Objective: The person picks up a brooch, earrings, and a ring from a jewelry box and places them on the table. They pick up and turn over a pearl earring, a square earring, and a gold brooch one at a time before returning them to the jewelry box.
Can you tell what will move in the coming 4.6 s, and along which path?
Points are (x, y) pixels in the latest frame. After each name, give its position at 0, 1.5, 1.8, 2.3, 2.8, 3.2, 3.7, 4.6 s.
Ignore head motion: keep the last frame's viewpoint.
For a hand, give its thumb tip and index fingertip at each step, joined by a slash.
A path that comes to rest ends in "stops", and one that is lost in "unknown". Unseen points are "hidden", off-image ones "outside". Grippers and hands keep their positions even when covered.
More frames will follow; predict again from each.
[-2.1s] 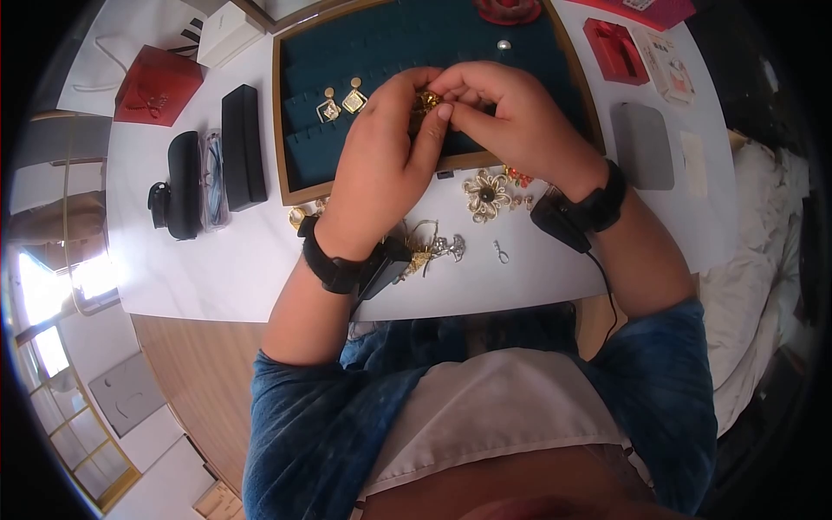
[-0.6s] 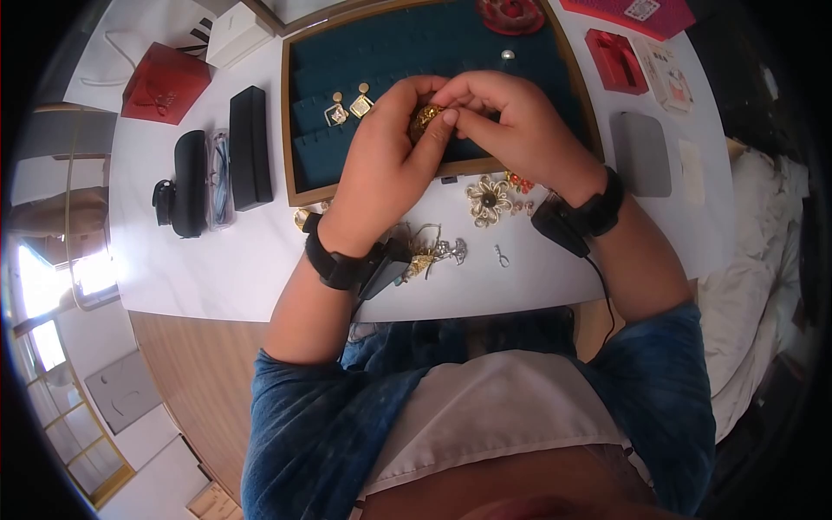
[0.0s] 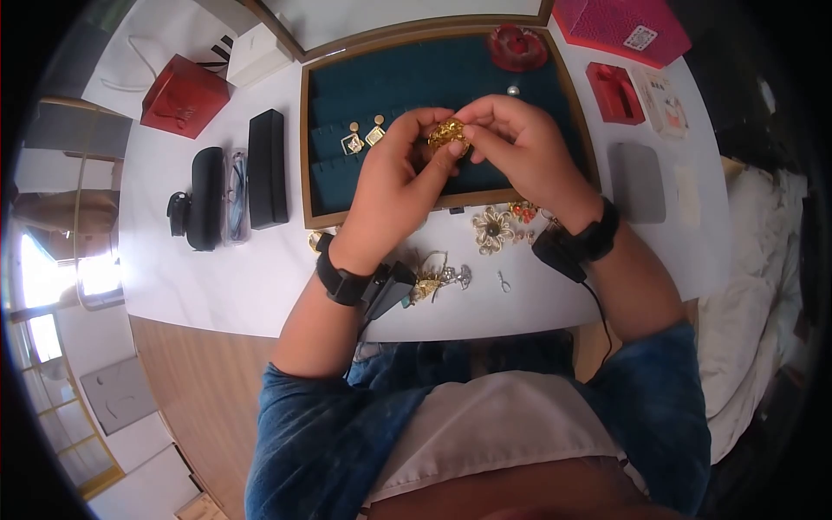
gold brooch: (447, 134) (443, 137) (443, 138) (427, 130) (434, 138) (444, 134) (441, 122) (443, 123)
left hand: (457, 146)/(449, 118) (455, 145)/(449, 136) (457, 149)/(448, 138) (443, 134)/(436, 122) (453, 146)/(440, 118) (453, 143)/(438, 119) (442, 129)/(438, 116) (447, 132)/(443, 117)

